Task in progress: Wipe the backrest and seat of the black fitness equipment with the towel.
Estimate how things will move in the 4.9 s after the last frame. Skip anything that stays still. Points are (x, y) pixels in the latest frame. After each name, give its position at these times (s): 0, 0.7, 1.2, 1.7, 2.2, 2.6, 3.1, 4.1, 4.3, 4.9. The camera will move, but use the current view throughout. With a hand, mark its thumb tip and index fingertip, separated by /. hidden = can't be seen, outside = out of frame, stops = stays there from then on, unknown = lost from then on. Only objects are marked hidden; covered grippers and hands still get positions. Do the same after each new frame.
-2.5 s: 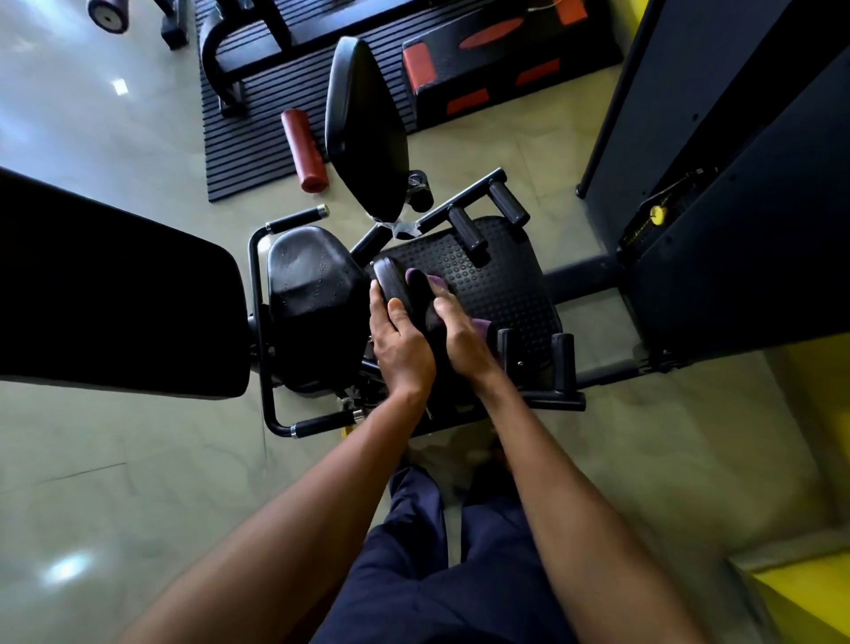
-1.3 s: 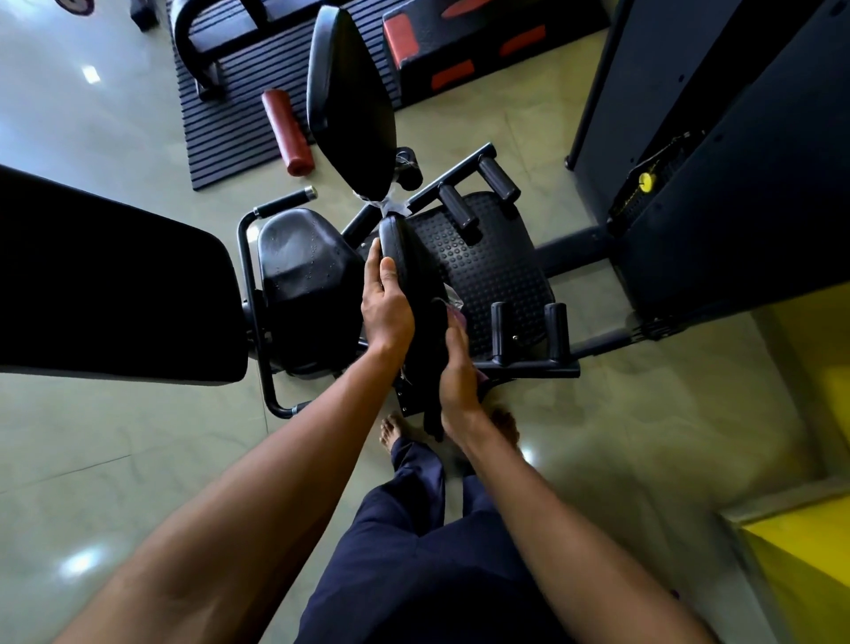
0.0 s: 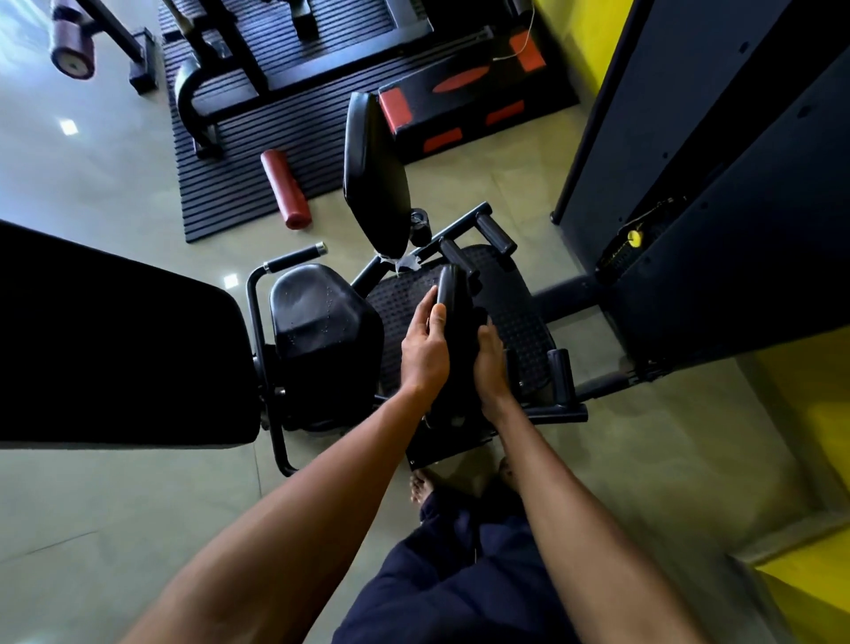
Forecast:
purple and black towel: (481, 321) (491, 295) (488, 290) (462, 211) (394, 180) (373, 136) (387, 126) (407, 162) (382, 125) (387, 151)
black swivel thigh pad: (456, 339) (459, 332) (458, 336) (450, 360) stops
left hand: (439, 306)/(438, 287) (449, 299)/(450, 280) (444, 302)/(444, 283) (409, 259)/(416, 254) (348, 171)/(357, 159) (355, 122)/(362, 112) (352, 114)/(355, 89) (350, 118)/(349, 96) (350, 122)/(346, 101) (351, 126)/(346, 108)
right hand: (475, 331)/(466, 325) (480, 303)/(475, 290) (488, 290)/(478, 292) (466, 196)/(459, 202) (394, 141)/(407, 150) (370, 137)/(381, 136) (388, 122)/(392, 126) (398, 153)/(390, 177) (380, 133)/(390, 124) (386, 157)/(395, 150)

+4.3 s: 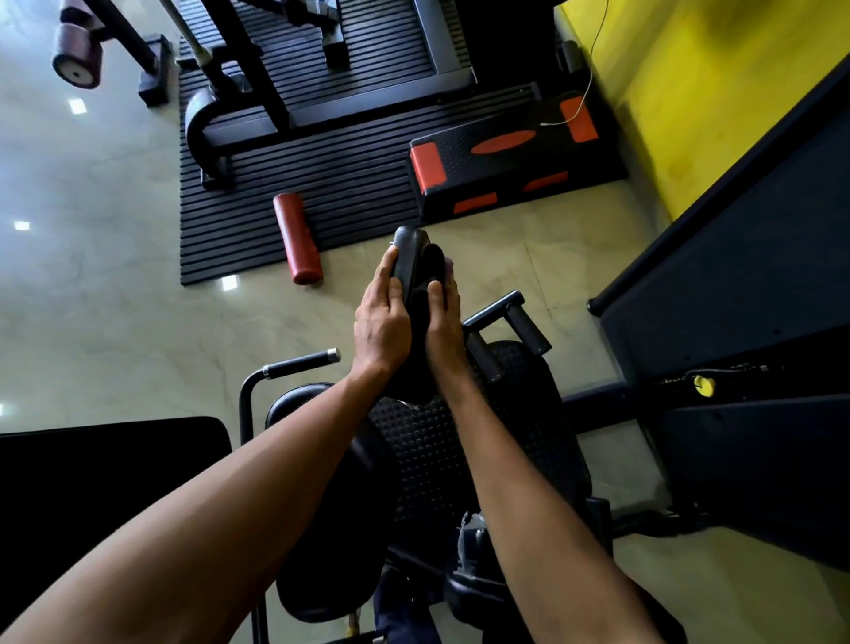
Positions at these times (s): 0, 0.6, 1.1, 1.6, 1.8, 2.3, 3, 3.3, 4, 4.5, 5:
purple and black towel: (433, 276) (436, 310) (427, 395) (431, 372) (427, 387) (444, 329) (447, 369) (427, 423) (327, 460) (310, 452) (325, 443)
left hand: (394, 282)/(391, 249) (395, 288)/(389, 258) (397, 296)/(389, 266) (395, 290)/(388, 262) (396, 288)/(390, 261) (394, 291)/(386, 263) (401, 320)/(387, 290) (366, 410)/(354, 378) (280, 496)/(275, 477) (272, 484)/(271, 466) (273, 464)/(263, 442)
right hand: (430, 291)/(441, 271) (435, 324)/(444, 304) (452, 348)/(434, 358) (442, 345)/(440, 348) (446, 352)/(444, 355) (437, 318)/(435, 325) (434, 373)/(451, 367) (410, 419)/(436, 418) (304, 476)/(331, 448) (282, 491)/(279, 458) (293, 474)/(295, 435)

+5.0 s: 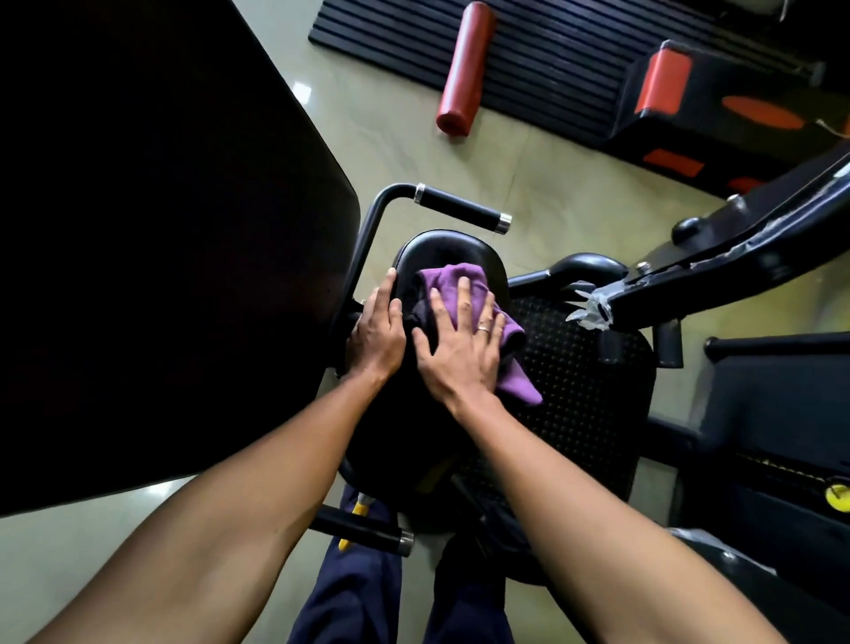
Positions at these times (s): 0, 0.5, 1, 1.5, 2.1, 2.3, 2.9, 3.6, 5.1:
purple and black towel: (470, 316) (480, 298) (451, 241) (482, 287) (492, 323) (485, 295) (478, 313) (433, 338) (441, 421)
left hand: (396, 302)/(393, 270) (394, 301)/(392, 269) (392, 300)/(388, 271) (392, 301)/(391, 269) (393, 302)/(391, 269) (394, 302)/(391, 270) (391, 301)/(389, 270) (358, 370)/(360, 344) (340, 438)/(336, 405)
right hand: (417, 327)/(435, 285) (435, 315)/(464, 272) (395, 246)/(418, 231) (458, 265)/(503, 245) (468, 311)/(518, 293) (430, 290)/(475, 261) (432, 308)/(465, 279) (386, 364)/(403, 320) (407, 452)/(436, 407)

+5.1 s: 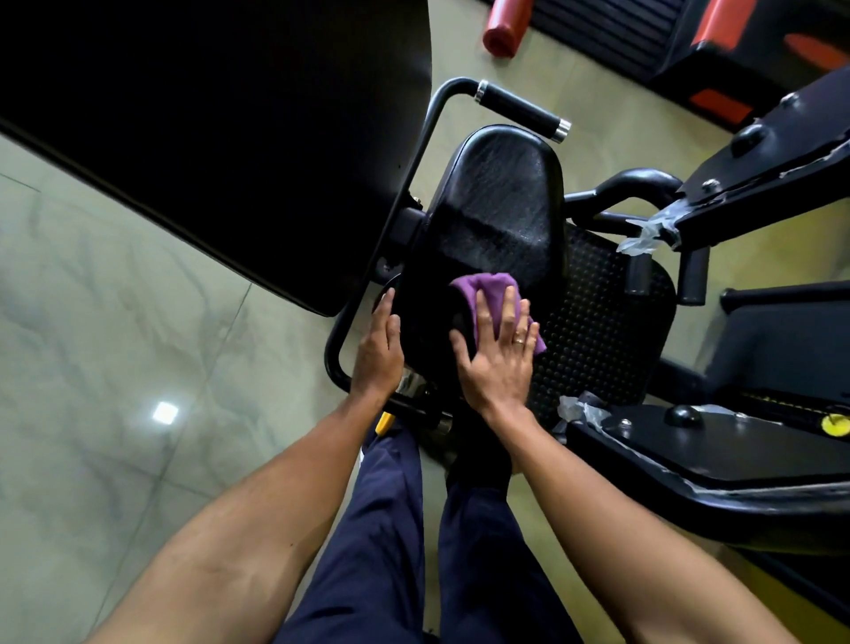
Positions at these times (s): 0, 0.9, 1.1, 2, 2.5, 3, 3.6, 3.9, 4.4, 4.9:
purple and black towel: (491, 308) (471, 313) (481, 324) (510, 328) (493, 323) (493, 328) (457, 317) (461, 316) (513, 295) (607, 226)
left hand: (395, 316)/(391, 289) (393, 304)/(391, 293) (390, 301)/(391, 293) (391, 298)/(391, 290) (391, 303)/(391, 291) (384, 313)/(390, 295) (384, 318)/(388, 309) (386, 326)/(385, 318) (421, 300)/(424, 288) (347, 283)/(315, 212)
right hand: (458, 334)/(486, 297) (431, 334)/(454, 295) (449, 349)/(485, 314) (478, 309)/(531, 325) (443, 340)/(489, 315) (450, 346)/(489, 314) (426, 357)/(432, 314) (455, 341)/(451, 305) (512, 331)/(515, 286) (603, 299)/(584, 176)

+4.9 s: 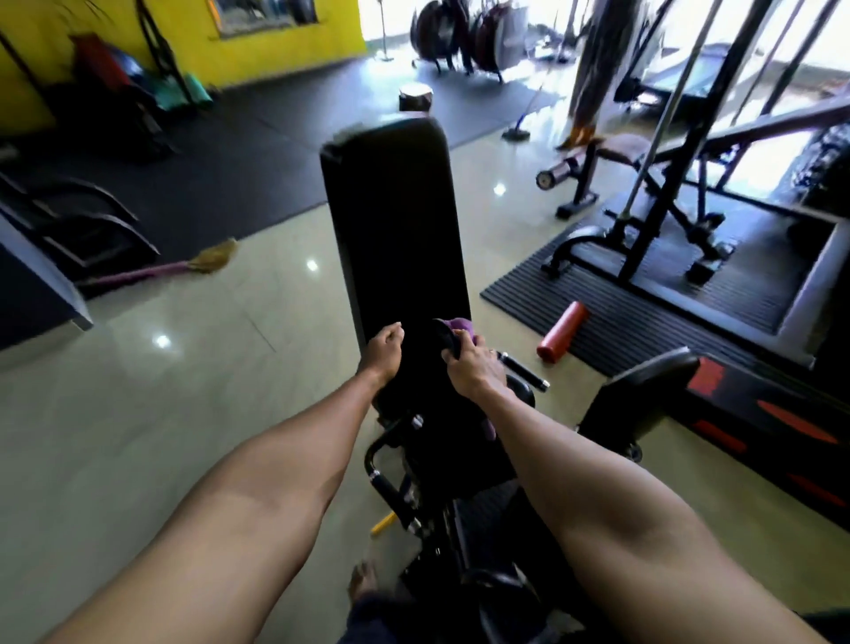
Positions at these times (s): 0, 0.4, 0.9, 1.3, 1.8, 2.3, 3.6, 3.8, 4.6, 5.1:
purple and black towel: (452, 337) (405, 251) (361, 171) (379, 148) (385, 143) (382, 128) (456, 178) (448, 208) (426, 144) (408, 180)
left hand: (398, 327)/(398, 323) (351, 239)/(355, 233) (327, 184)/(334, 178) (344, 140)/(350, 152) (359, 131)/(373, 129) (374, 129)/(397, 115) (409, 118)/(428, 108) (410, 115)/(427, 108) (402, 118)/(421, 109) (384, 121)/(407, 111)
right hand: (444, 346)/(453, 331) (392, 263)/(404, 241) (348, 190)/(369, 166) (350, 151)/(372, 128) (362, 141)/(388, 127) (366, 135)/(388, 117) (449, 153)/(458, 179) (455, 174)/(450, 197) (411, 145)/(427, 153) (399, 165)/(405, 181)

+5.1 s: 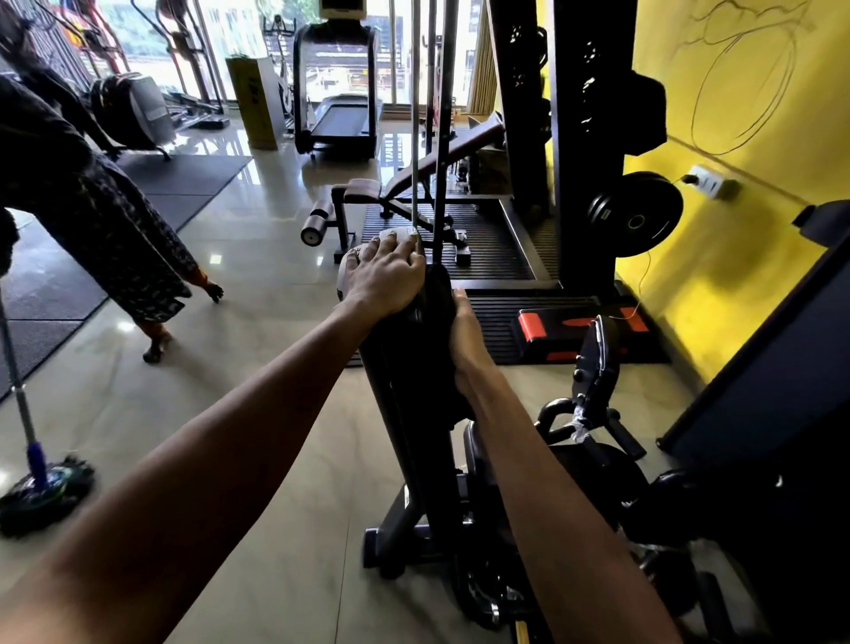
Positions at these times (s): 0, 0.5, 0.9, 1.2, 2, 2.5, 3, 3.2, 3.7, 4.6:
purple and black towel: (444, 299) (444, 345) (444, 365) (438, 348) (430, 341) (449, 372) (446, 370) (443, 310) (445, 341) (446, 321)
left hand: (415, 252)/(411, 231) (414, 268)/(412, 239) (415, 277)/(411, 248) (417, 277)/(413, 248) (420, 289)/(422, 260) (449, 320)/(434, 302) (454, 326)/(432, 308) (451, 320)/(431, 304) (444, 322)/(431, 298) (448, 320)/(441, 288)
right hand: (445, 288)/(418, 301) (445, 337)/(427, 343) (420, 378)/(456, 349) (401, 352)/(450, 315) (382, 357)/(442, 310) (449, 362)/(449, 360) (448, 373)/(445, 367) (438, 316)/(440, 307) (438, 339)/(442, 327) (439, 333)/(441, 306)

